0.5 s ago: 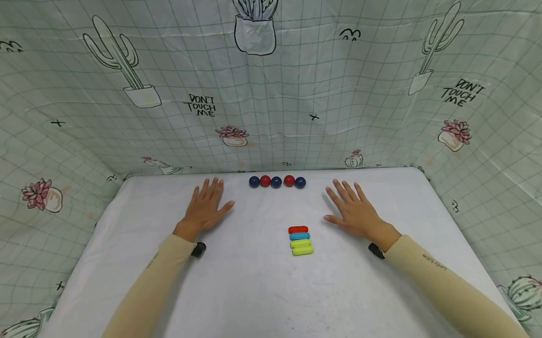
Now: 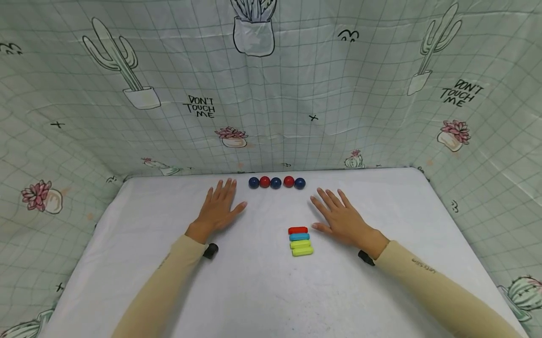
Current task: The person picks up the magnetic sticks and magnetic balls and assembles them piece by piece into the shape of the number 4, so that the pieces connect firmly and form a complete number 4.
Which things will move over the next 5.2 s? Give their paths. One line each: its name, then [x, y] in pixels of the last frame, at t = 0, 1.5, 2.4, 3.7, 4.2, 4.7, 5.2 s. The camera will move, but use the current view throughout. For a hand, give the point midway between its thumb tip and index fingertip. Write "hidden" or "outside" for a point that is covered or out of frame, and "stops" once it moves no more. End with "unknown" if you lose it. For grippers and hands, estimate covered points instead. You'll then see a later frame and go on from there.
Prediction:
dark blue magnetic ball: [254, 183] [255, 182] [253, 192] [256, 220] [256, 225] stops
red magnetic stick: [298, 230] [295, 230] [294, 227] [278, 218] [273, 222] [270, 224] [269, 224]
left hand: [243, 192] [260, 185] [258, 192] [259, 220] [260, 224] stops
right hand: [315, 211] [296, 225] [296, 225] [281, 218] [276, 220] stops

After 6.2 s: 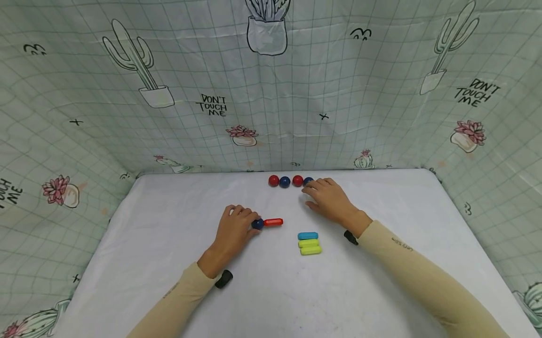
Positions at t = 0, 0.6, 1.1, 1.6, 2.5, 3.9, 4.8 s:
dark blue magnetic ball: [308, 181] [308, 183] [308, 183] [311, 189] [296, 214] [286, 223] [281, 228]
right hand: [306, 197] [311, 186] [311, 184] [311, 190] [298, 214] [287, 223] [282, 228]

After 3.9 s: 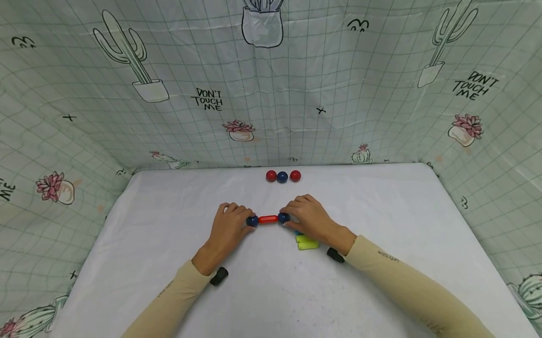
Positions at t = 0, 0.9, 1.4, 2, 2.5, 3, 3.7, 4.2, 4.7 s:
dark blue magnetic ball: [252, 221] [248, 218] [248, 214] [252, 214] [256, 210] [256, 207] stops
red magnetic stick: [268, 219] [264, 221] [259, 224] [257, 227] [257, 224] [255, 221] stops
dark blue magnetic ball: [284, 218] [279, 223] [270, 234] [262, 242] [258, 240] [254, 237] stops
light blue magnetic stick: [298, 232] hidden hidden hidden [304, 230] [304, 229] [291, 227] [275, 230] [268, 235]
left hand: [257, 221] [253, 217] [251, 213] [260, 216] [261, 214] [262, 210] stops
right hand: [285, 218] [279, 223] [277, 232] [281, 232] [307, 228] [309, 228] [297, 226] [280, 230] [274, 233]

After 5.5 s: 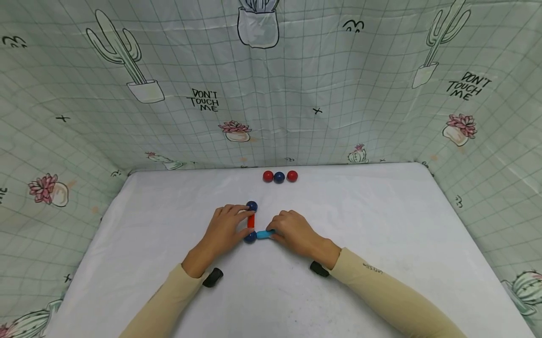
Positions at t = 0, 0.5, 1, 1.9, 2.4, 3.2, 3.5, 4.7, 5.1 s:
red magnetic ball: [292, 176] [292, 176] [292, 176] [292, 176] [290, 174] [294, 190] [290, 210] [281, 234] [281, 234]
left hand: [256, 221] [257, 235] stops
right hand: [270, 233] [270, 233] [284, 210] [297, 183] [294, 178] [295, 190] [291, 211] [280, 234] [281, 235]

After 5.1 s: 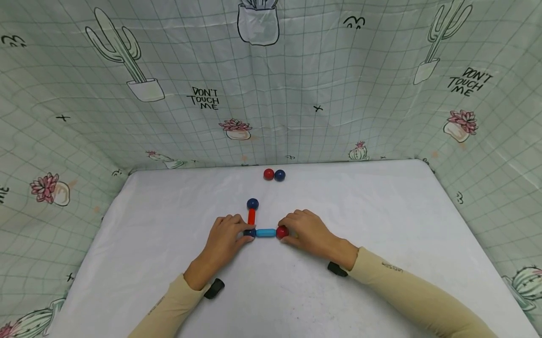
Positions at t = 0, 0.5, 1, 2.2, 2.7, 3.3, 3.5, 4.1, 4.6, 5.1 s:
yellow-green magnetic stick: [304, 236] [304, 236] [303, 235] [301, 229] [297, 221] [291, 215] [288, 215] [283, 216] stops
left hand: [256, 232] [256, 232] [256, 232] [263, 232] [277, 231] [282, 233] stops
right hand: [282, 232] [298, 230] [307, 232] [301, 229] [298, 222] [292, 211] [290, 211] [285, 212] stops

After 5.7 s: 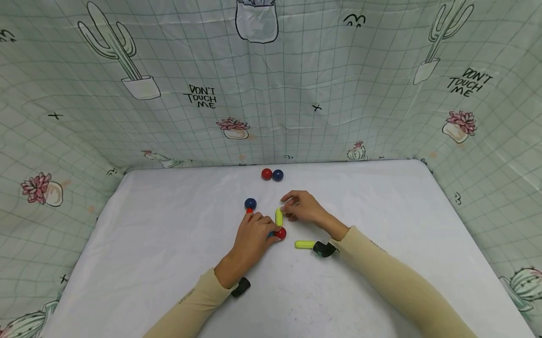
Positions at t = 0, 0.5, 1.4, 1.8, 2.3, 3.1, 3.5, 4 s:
dark blue magnetic ball: [278, 175] [278, 175] [278, 174] [280, 176] [282, 191] [278, 203] stops
right hand: [284, 205] [288, 182] [280, 173] [282, 175] [284, 189] [280, 201] stops

